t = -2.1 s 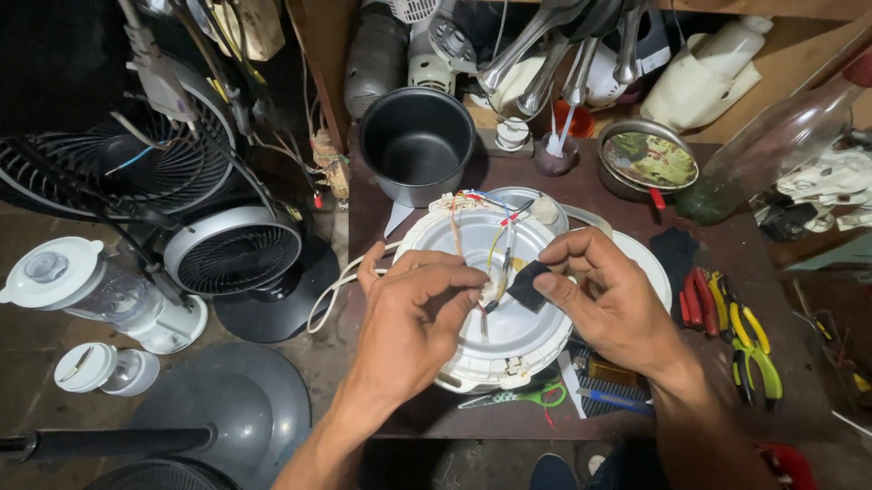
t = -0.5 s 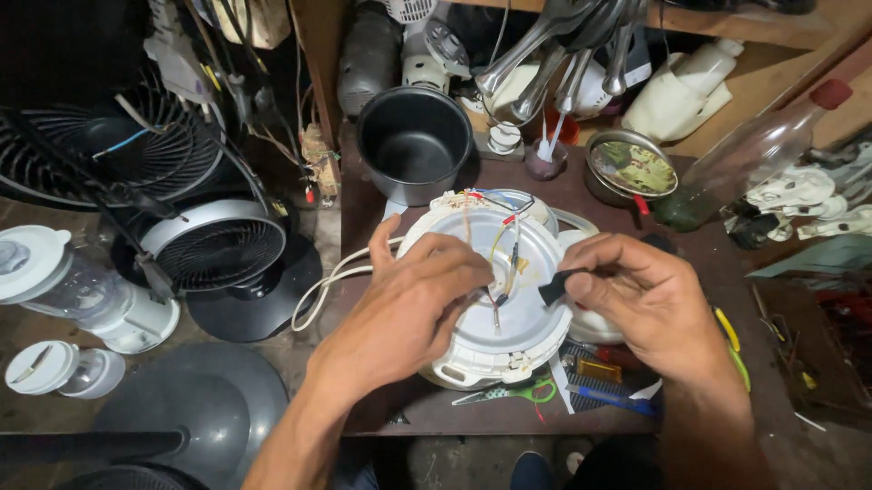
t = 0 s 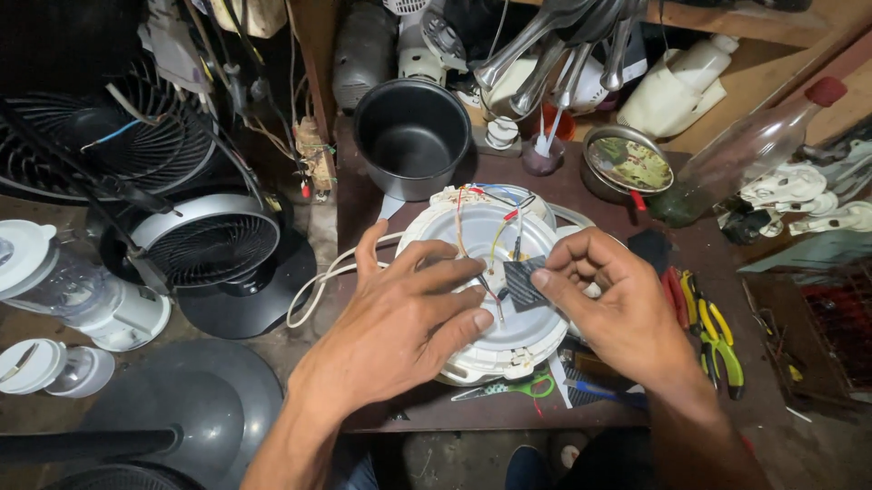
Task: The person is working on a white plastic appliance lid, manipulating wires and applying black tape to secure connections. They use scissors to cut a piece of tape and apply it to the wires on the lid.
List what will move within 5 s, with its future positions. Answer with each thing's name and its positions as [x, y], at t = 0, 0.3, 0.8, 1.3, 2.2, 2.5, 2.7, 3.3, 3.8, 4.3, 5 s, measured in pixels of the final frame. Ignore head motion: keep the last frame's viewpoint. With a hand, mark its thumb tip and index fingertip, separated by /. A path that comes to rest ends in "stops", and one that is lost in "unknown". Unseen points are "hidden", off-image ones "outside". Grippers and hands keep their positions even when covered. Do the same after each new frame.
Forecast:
small black tape patch: [525, 283] [518, 284] [501, 313] [495, 312] [506, 300] [496, 308] [495, 311] [492, 308] [492, 305] [495, 304] [500, 308]
left hand: [487, 319]/[482, 307] [486, 335]/[482, 296] [473, 336]/[474, 305] [466, 318]/[480, 299] [459, 312]/[478, 271] [479, 334]/[490, 305] [477, 335]/[491, 287] [482, 342]/[488, 306] [487, 345]/[488, 309] [500, 349]/[488, 308] [500, 345]/[491, 312]
right hand: [538, 278]/[551, 275] [536, 286]/[526, 271] [521, 299]/[507, 297] [504, 310]/[507, 303] [529, 301]/[527, 296] [510, 312]/[504, 309] [513, 301]/[503, 300] [505, 318]/[496, 303] [511, 359]/[504, 320] [519, 355]/[511, 303] [509, 360]/[512, 330]

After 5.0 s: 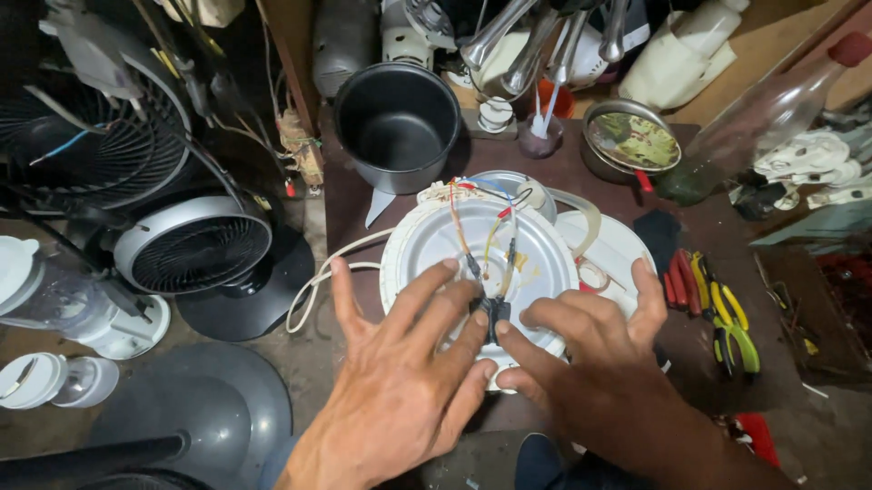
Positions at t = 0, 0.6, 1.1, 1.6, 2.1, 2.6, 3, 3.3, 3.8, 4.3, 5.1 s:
left hand: [492, 361]/[481, 323] [495, 363]/[479, 354] [495, 367]/[485, 348] [514, 357]/[494, 352] [514, 361]/[495, 358] [505, 362]/[491, 323] [510, 375]/[498, 361] [515, 378]/[491, 353] [523, 384]/[502, 327] [519, 382]/[499, 366] [511, 402]/[493, 340]
right hand: [505, 372]/[507, 339] [497, 371]/[504, 338] [504, 400]/[510, 335] [505, 382]/[511, 341] [508, 369]/[512, 348] [518, 399]/[518, 327] [518, 393]/[522, 350] [513, 401]/[518, 344] [503, 403]/[516, 330] [504, 411]/[510, 339] [526, 440]/[511, 325]

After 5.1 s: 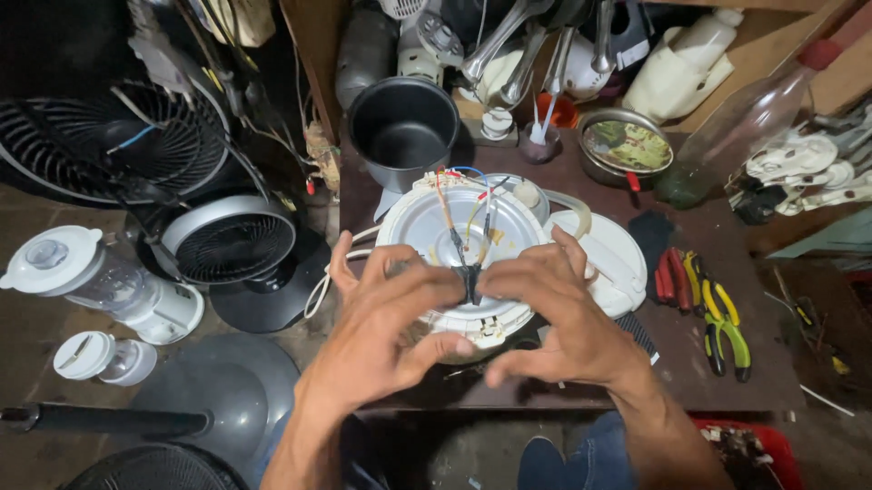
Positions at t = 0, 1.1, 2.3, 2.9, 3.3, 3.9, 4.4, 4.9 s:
left hand: [470, 347]/[462, 300] [457, 264]/[462, 242] [454, 247]/[454, 233] [418, 229]/[425, 220] [441, 303]/[444, 285] [336, 299]/[391, 256] [340, 324]/[344, 317] [366, 328]/[372, 317]
right hand: [489, 390]/[481, 293] [500, 277]/[476, 253] [495, 280]/[476, 259] [490, 285]/[478, 262] [503, 287]/[479, 262] [588, 327]/[579, 282] [605, 351]/[601, 337] [601, 343]/[600, 336]

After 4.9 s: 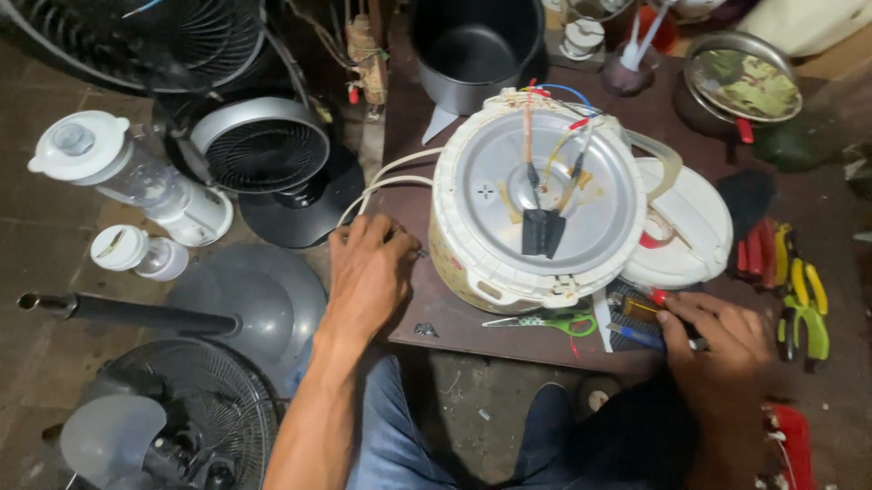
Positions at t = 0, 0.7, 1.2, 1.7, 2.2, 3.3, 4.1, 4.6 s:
black carbon-pattern tape sheet: [632, 317] [632, 317] [632, 317] [632, 317] [632, 317] [647, 313] [649, 309] [859, 334]
red-handled screwdriver: [659, 297] [659, 297] [659, 297] [683, 311] [753, 316] [721, 302] [742, 301] [755, 309]
left hand: [409, 257]/[416, 246] [430, 279]/[429, 272] [393, 271]/[392, 265] [596, 411]/[599, 400] [627, 375]/[650, 342] [652, 355]/[641, 351] [654, 347]/[636, 358] [636, 339]/[628, 325]
right hand: [668, 309]/[670, 301] [693, 314]/[690, 302] [667, 325]/[693, 285] [681, 323]/[690, 312] [739, 340]/[743, 326] [661, 323]/[712, 292] [711, 304]/[747, 298] outside

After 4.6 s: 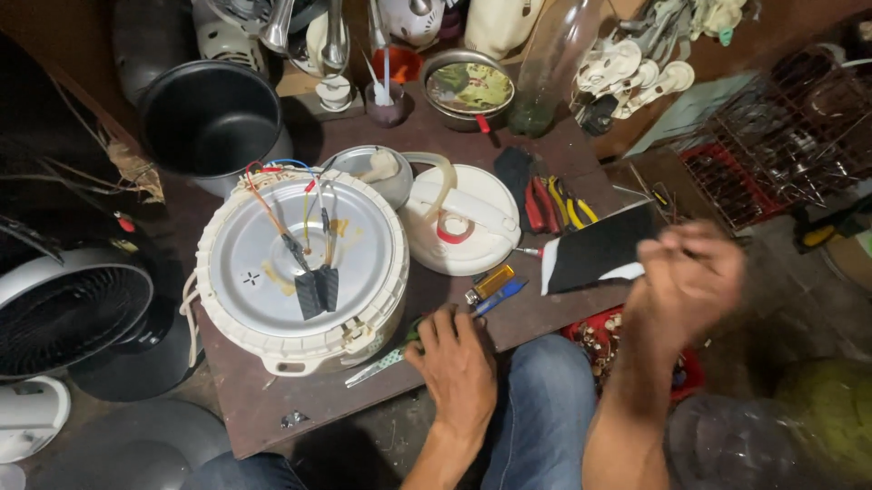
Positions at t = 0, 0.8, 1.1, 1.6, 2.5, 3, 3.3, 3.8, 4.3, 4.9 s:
green-handled scissors: [391, 358] [391, 358] [401, 356] [425, 352] [446, 331] [483, 375] [496, 371] [474, 428] [497, 466] [508, 452]
black carbon-pattern tape sheet: [599, 250] [385, 450] [388, 449] [391, 466] [396, 454] [337, 444] [331, 406] [431, 484] [381, 405] [422, 352]
left hand: [475, 328]/[465, 319] [371, 451]/[364, 447] [372, 455]/[363, 448] [379, 464]/[371, 457] [377, 479]/outside [312, 472]/outside [308, 398]/[308, 403] outside/[418, 475] [356, 431]/[362, 427] [398, 373]/[397, 364]
right hand: [643, 247]/[690, 248] [447, 342]/[423, 333] [451, 348]/[433, 353] [474, 348]/[452, 349] [452, 359]/[469, 352] [476, 406]/[501, 399] [488, 405]/[507, 395] [475, 439]/[469, 420] outside/[501, 457] outside/[509, 434]

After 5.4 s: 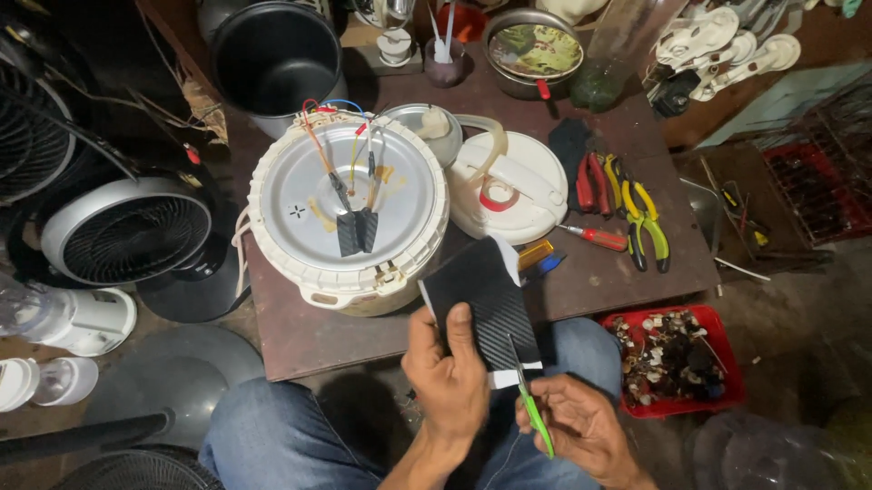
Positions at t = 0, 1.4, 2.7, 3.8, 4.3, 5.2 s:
green-handled scissors: [527, 397] [532, 350] [614, 286] [535, 303] [507, 378] [509, 392]
black carbon-pattern tape sheet: [481, 310] [496, 323] [526, 214] [508, 270] stops
black tape strip with white backing: hidden hidden hidden [352, 260] [416, 388] [399, 444]
left hand: [458, 314]/[458, 312] [513, 326]/[506, 316] [520, 236]/[500, 204] [359, 301]/[331, 251] [421, 379]/[411, 384] [432, 413]/[441, 356]
right hand: [541, 434]/[529, 391] [533, 376]/[523, 348] [621, 325]/[592, 290] [534, 339]/[540, 300] [522, 417]/[509, 365] [534, 410]/[510, 388]

